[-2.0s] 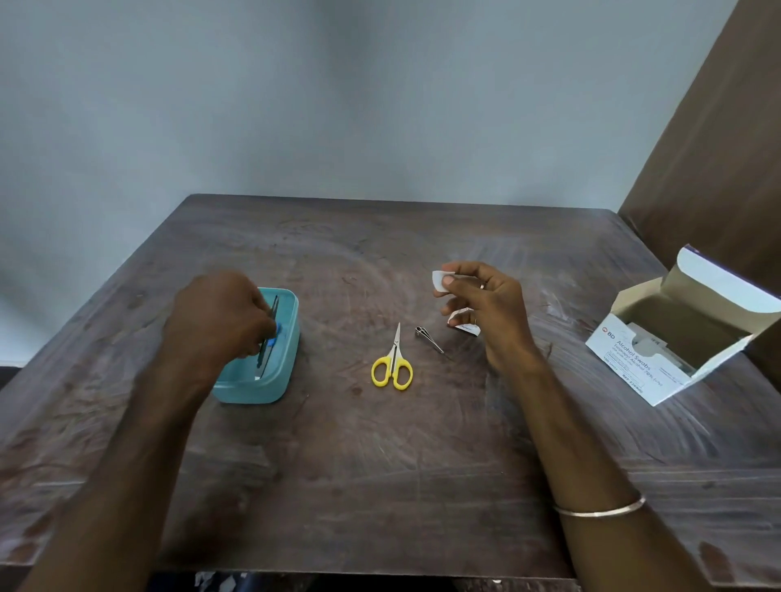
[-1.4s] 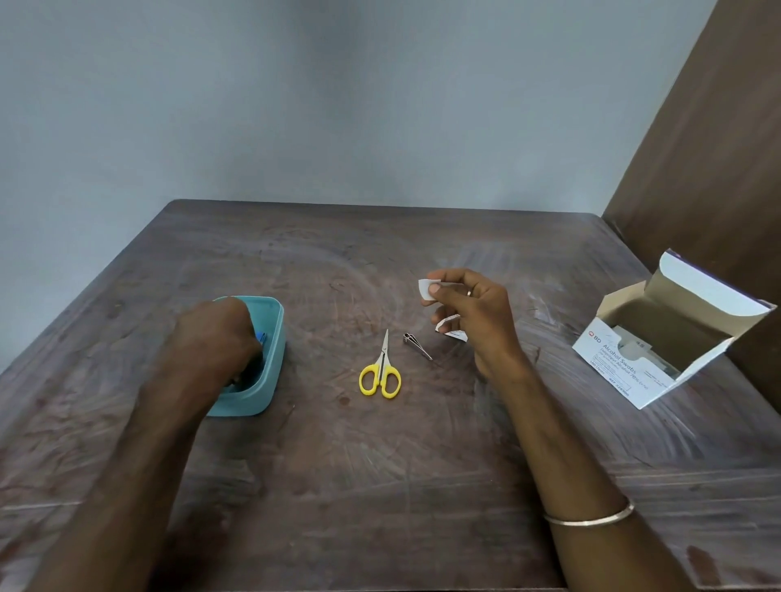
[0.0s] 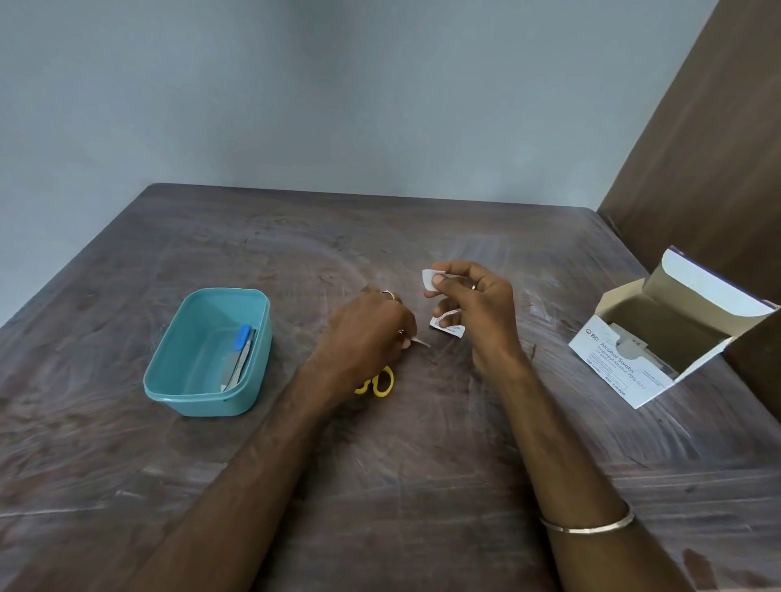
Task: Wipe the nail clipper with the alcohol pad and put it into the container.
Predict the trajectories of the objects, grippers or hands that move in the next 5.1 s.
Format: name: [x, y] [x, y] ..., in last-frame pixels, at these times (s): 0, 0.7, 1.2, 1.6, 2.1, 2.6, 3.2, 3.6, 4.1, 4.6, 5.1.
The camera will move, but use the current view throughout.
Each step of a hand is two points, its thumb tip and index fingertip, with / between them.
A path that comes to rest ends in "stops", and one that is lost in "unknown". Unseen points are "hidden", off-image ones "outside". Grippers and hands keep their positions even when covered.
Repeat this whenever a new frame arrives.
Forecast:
metal nail clipper: [415, 339] [396, 292] [399, 293] [377, 291] [385, 289] [403, 306] [396, 298] [393, 300] [390, 297] [393, 292] [400, 294]
white alcohol pad: [432, 280] [419, 279] [420, 279] [403, 295] [404, 287] [411, 280] [416, 280] [407, 283] [411, 286] [425, 280] [429, 283]
left hand: [404, 334]/[417, 325] [395, 302]/[393, 295] [395, 293]/[389, 290] [375, 274]/[371, 279] [383, 283]/[381, 279] [405, 299]/[409, 285] [396, 302]/[398, 281] [397, 301]/[396, 278] [393, 297]/[389, 272] [394, 294]/[401, 297] [397, 304]/[401, 289]
right hand: [439, 280]/[435, 270] [424, 276]/[421, 269] [424, 277]/[422, 269] [406, 292]/[406, 284] [411, 285]/[411, 276] [411, 282]/[426, 265] [416, 281]/[411, 277] [409, 286]/[413, 282] [413, 286]/[413, 284] [425, 280]/[418, 277] [429, 281]/[421, 281]

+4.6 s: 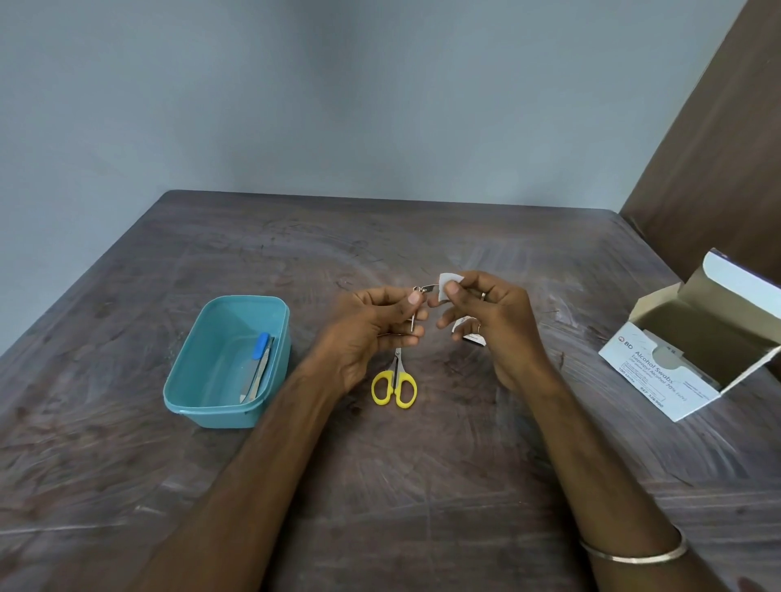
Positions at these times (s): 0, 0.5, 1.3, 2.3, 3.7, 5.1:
white alcohol pad: [449, 286] [453, 289] [440, 295] [437, 293] [431, 294] [446, 287]
left hand: [418, 301]/[425, 303] [420, 310]/[425, 295] [422, 305]/[421, 296] [416, 299]/[414, 290] [416, 297]/[414, 287] [421, 299]/[421, 292]
right hand: [450, 286]/[442, 283] [454, 286]/[444, 287] [440, 297]/[446, 288] [439, 293]/[441, 275] stops

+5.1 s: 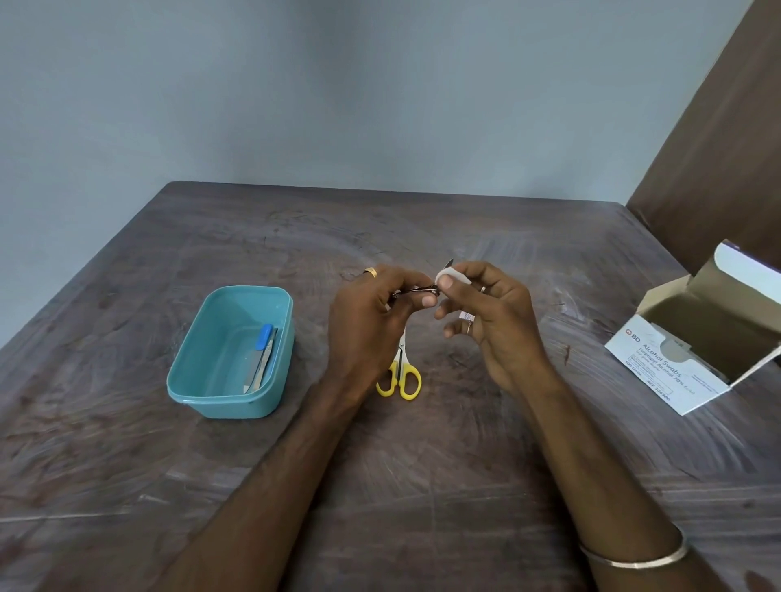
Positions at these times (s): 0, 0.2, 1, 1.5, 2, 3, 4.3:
white alcohol pad: [451, 278] [452, 280] [451, 282] [441, 289] [435, 296] [433, 295] [429, 289]
left hand: [426, 290]/[426, 283] [427, 293]/[427, 285] [427, 293]/[427, 283] [424, 294]/[431, 280] [418, 288]/[424, 275] [414, 279]/[423, 284] [407, 279]/[416, 279]
right hand: [444, 280]/[444, 276] [446, 286]/[450, 277] [445, 288]/[452, 275] [438, 287]/[439, 284] [427, 299]/[433, 292] [426, 294]/[427, 299] [426, 287]/[418, 297]

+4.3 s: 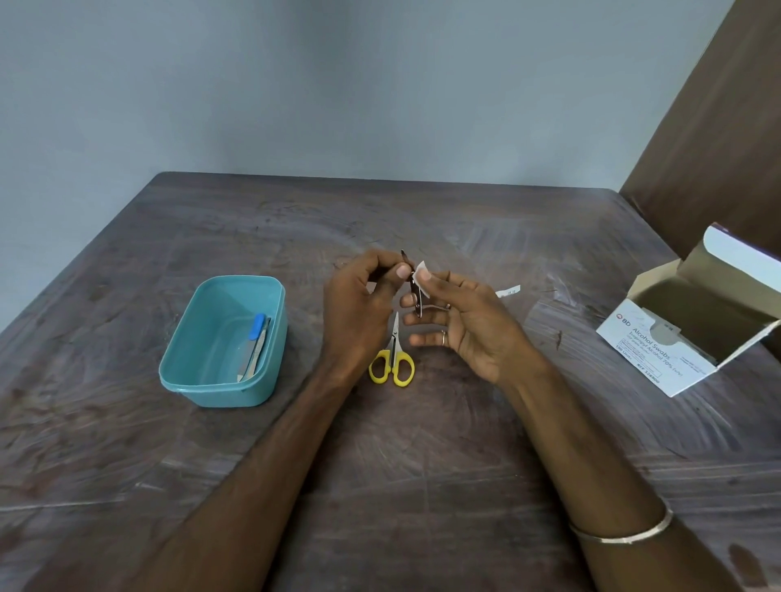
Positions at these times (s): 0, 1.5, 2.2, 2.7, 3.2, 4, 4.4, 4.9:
white alcohol pad: [421, 276] [425, 280] [426, 278] [426, 291] [433, 285] [439, 271] stops
left hand: [399, 266]/[408, 266] [398, 271]/[405, 267] [398, 268]/[408, 255] [402, 277]/[421, 258] [394, 258]/[409, 246] [403, 262]/[407, 233] [416, 278]/[418, 273] [409, 274]/[413, 257]
right hand: [418, 274]/[411, 284] [427, 276]/[432, 280] [426, 276]/[429, 277] [425, 285]/[424, 285] [431, 282]/[439, 279] [438, 269]/[451, 269] [440, 266]/[453, 268] [441, 261]/[452, 263]

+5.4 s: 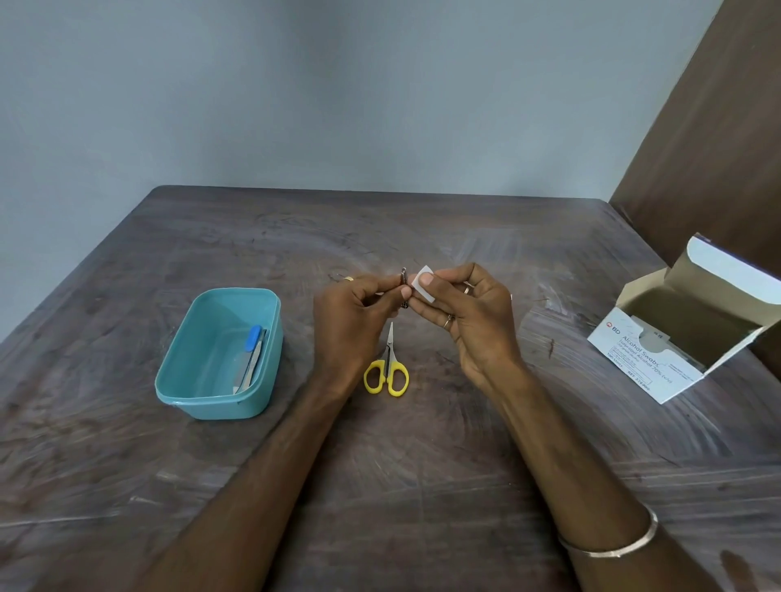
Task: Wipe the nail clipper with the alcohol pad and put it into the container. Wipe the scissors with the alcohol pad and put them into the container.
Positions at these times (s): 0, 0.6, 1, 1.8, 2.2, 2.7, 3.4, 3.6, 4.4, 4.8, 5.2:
metal nail clipper: [404, 286] [350, 269] [314, 302] [248, 361] stops
yellow-handled scissors: [388, 360] [388, 360] [388, 360] [388, 360] [388, 360] [390, 346] [403, 279] [399, 277] [390, 282] [405, 291] [406, 291]
white alcohol pad: [423, 283] [430, 285] [426, 290] [428, 290] [429, 288] [428, 288] [419, 300] [416, 302] [430, 282] stops
left hand: [402, 286]/[401, 271] [352, 271]/[347, 257] [233, 333]/[242, 334] [251, 299]/[241, 303] [365, 369]/[362, 362] [372, 352]/[366, 360] [382, 283]/[384, 273] [366, 269]/[359, 254] [384, 280]/[386, 275] [401, 289]/[403, 280] [401, 288]/[400, 279]
right hand: [424, 282]/[436, 282] [425, 283]/[432, 271] [422, 289]/[426, 279] [424, 287]/[428, 280] [426, 284]/[430, 277] [426, 283]/[429, 277] [410, 298]/[412, 294] [409, 299]/[412, 297] [426, 282]/[429, 277] [424, 276]/[425, 279] [427, 275]/[424, 286]

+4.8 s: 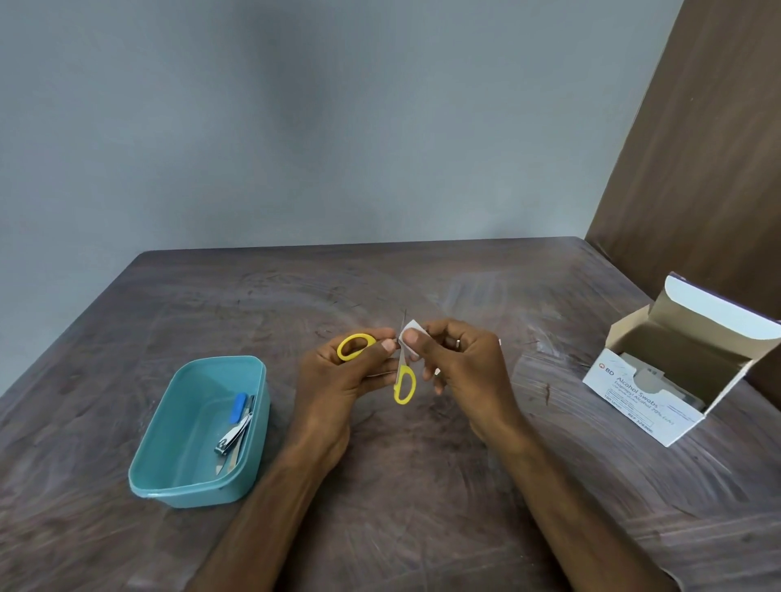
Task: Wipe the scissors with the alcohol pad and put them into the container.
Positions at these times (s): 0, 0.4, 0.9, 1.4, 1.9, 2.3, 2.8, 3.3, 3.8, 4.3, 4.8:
yellow-handled scissors: [393, 349] [394, 349] [393, 350] [389, 347] [398, 352] [395, 352] [371, 347] [385, 350] [386, 351] [397, 361] [388, 364]
white alcohol pad: [412, 337] [417, 333] [414, 335] [423, 332] [435, 325] [433, 328] [421, 331] [406, 338] [413, 340] [412, 343] [396, 362]
left hand: [389, 347]/[390, 337] [388, 346]/[387, 337] [388, 344]/[389, 334] [383, 344]/[384, 333] [397, 360]/[392, 336] [395, 350]/[388, 319] [379, 339]/[387, 339] [389, 345]/[397, 349] [389, 347]/[398, 351] [402, 357]/[411, 367] [384, 340]/[402, 359]
right hand: [411, 332]/[412, 334] [414, 331]/[412, 342] [415, 329]/[409, 341] [425, 324]/[418, 324] [430, 320]/[426, 327] [428, 321]/[421, 334] [423, 326]/[425, 320] [406, 335]/[407, 336] [413, 335]/[410, 335] [411, 335]/[417, 333] [391, 359]/[402, 351]

